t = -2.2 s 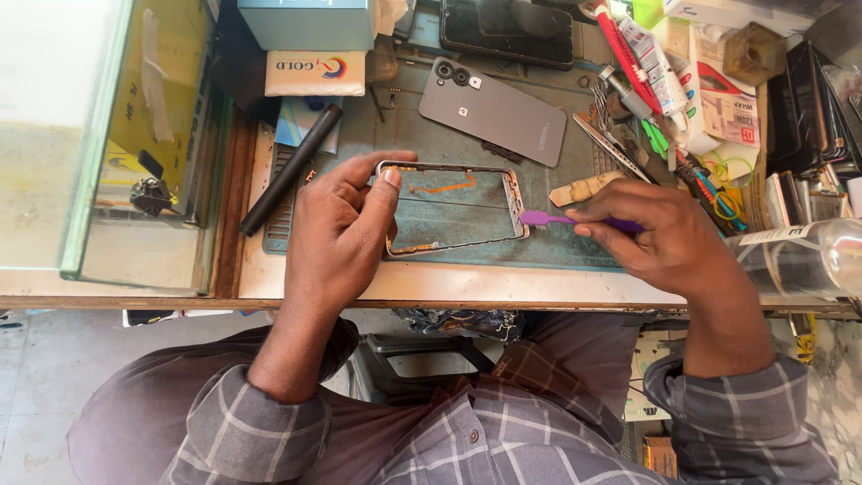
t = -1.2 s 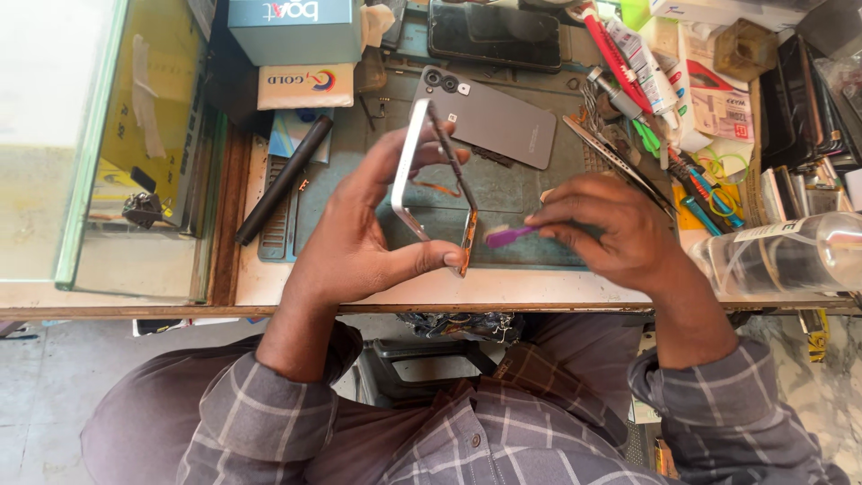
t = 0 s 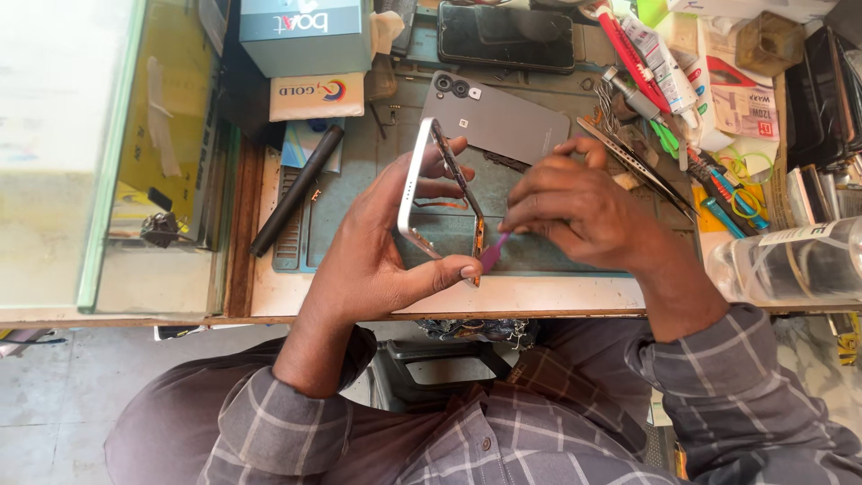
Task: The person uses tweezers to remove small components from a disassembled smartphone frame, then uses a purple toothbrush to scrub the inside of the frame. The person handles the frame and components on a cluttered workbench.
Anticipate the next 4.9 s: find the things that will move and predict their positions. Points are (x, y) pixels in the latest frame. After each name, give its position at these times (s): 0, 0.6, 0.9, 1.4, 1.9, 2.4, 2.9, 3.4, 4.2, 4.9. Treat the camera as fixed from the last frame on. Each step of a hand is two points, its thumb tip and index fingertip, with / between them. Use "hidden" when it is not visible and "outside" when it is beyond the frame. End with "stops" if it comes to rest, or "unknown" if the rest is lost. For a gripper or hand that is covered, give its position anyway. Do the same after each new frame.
purple toothbrush: (531, 205) (537, 184) (542, 184) (540, 180) (531, 175) (521, 185) (515, 201) (505, 214) (505, 208) (521, 183)
left hand: (478, 278)/(451, 142) (481, 279)/(451, 142) (483, 278)/(452, 144) (481, 276)/(454, 142) (474, 263)/(448, 140) (475, 267)/(450, 144) (487, 316)/(469, 175) (486, 317)/(466, 196) stops
right hand: (525, 217)/(511, 218) (535, 213)/(517, 214) (534, 213)/(519, 213) (537, 211)/(516, 212) (521, 217)/(512, 212) (519, 220)/(505, 225) (515, 228)/(504, 231) (517, 229)/(498, 237) (515, 226)/(497, 232) (517, 218)/(497, 227)

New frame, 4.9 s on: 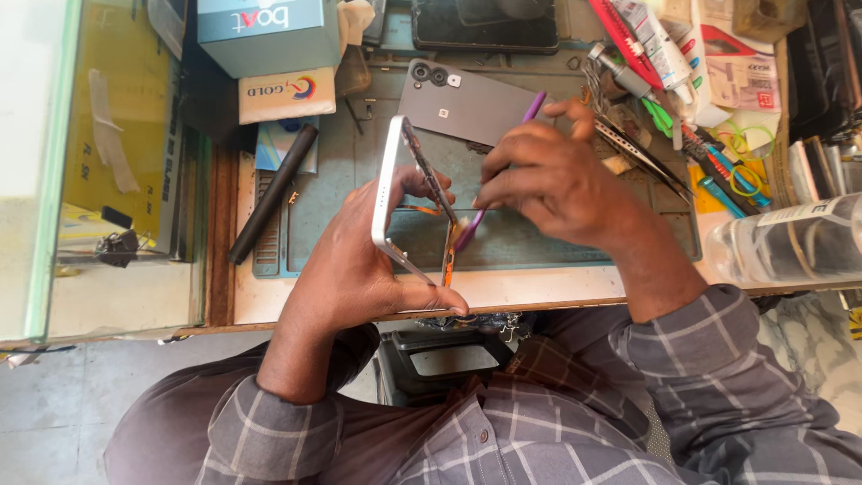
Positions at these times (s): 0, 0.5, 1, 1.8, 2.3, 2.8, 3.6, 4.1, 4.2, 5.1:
silver smartphone frame: (415, 209) (412, 211) (414, 205) (406, 245) (402, 260) (404, 269) (401, 291) (394, 305) (389, 304) (386, 299)
purple toothbrush: (500, 172) (507, 169) (535, 158) (503, 161) (509, 158) (505, 151) (494, 179) (452, 191) (450, 189) (448, 180)
left hand: (466, 315)/(436, 193) (465, 315)/(434, 190) (463, 329)/(431, 159) (432, 330)/(406, 150) (413, 333)/(421, 159) (423, 360)/(394, 134) (402, 379)/(403, 167) (368, 349)/(369, 178) (348, 320)/(367, 175) (308, 275)/(397, 154)
right hand: (499, 209)/(477, 220) (499, 202)/(485, 207) (512, 177)/(507, 163) (498, 154)/(476, 141) (507, 158)/(490, 147) (477, 170)/(474, 145) (463, 199)/(459, 176) (432, 204)/(420, 186) (432, 201)/(420, 184) (431, 191)/(415, 174)

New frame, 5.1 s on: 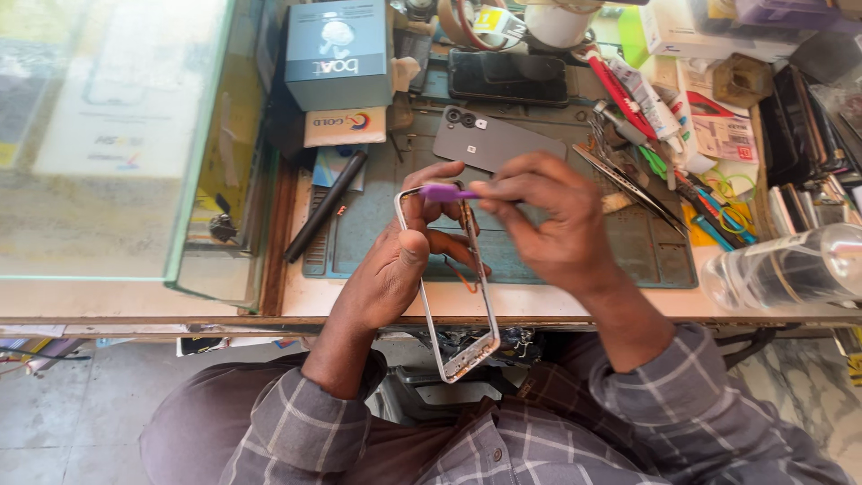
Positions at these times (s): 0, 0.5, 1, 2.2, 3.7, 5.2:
silver smartphone frame: (448, 280) (437, 270) (466, 245) (469, 283) (474, 284) (482, 281)
purple toothbrush: (497, 195) (538, 195) (573, 241) (520, 197) (525, 190) (565, 196)
left hand: (405, 243)/(457, 174) (441, 289)/(444, 159) (529, 318)/(508, 163) (392, 203)/(489, 181) (408, 205)/(492, 182) (415, 212)/(490, 165)
right hand: (480, 205)/(473, 188) (523, 202)/(524, 184) (561, 241)/(565, 224) (510, 207)/(502, 188) (510, 200)/(503, 182) (546, 204)/(540, 182)

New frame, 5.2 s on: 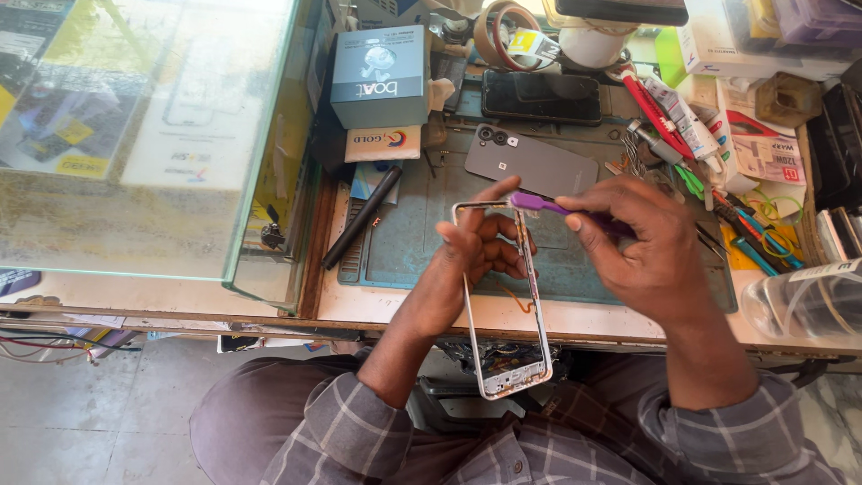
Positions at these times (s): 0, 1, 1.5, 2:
silver smartphone frame: (502, 296) (479, 289) (472, 281) (469, 275)
purple toothbrush: (587, 216) (527, 284) (534, 326) (573, 332)
left hand: (439, 229)/(513, 183) (401, 231)/(488, 184) (393, 227)/(473, 175) (393, 227)/(468, 172)
right hand: (567, 223)/(562, 201) (518, 292)/(501, 273) (534, 335)/(518, 320) (565, 347)/(545, 331)

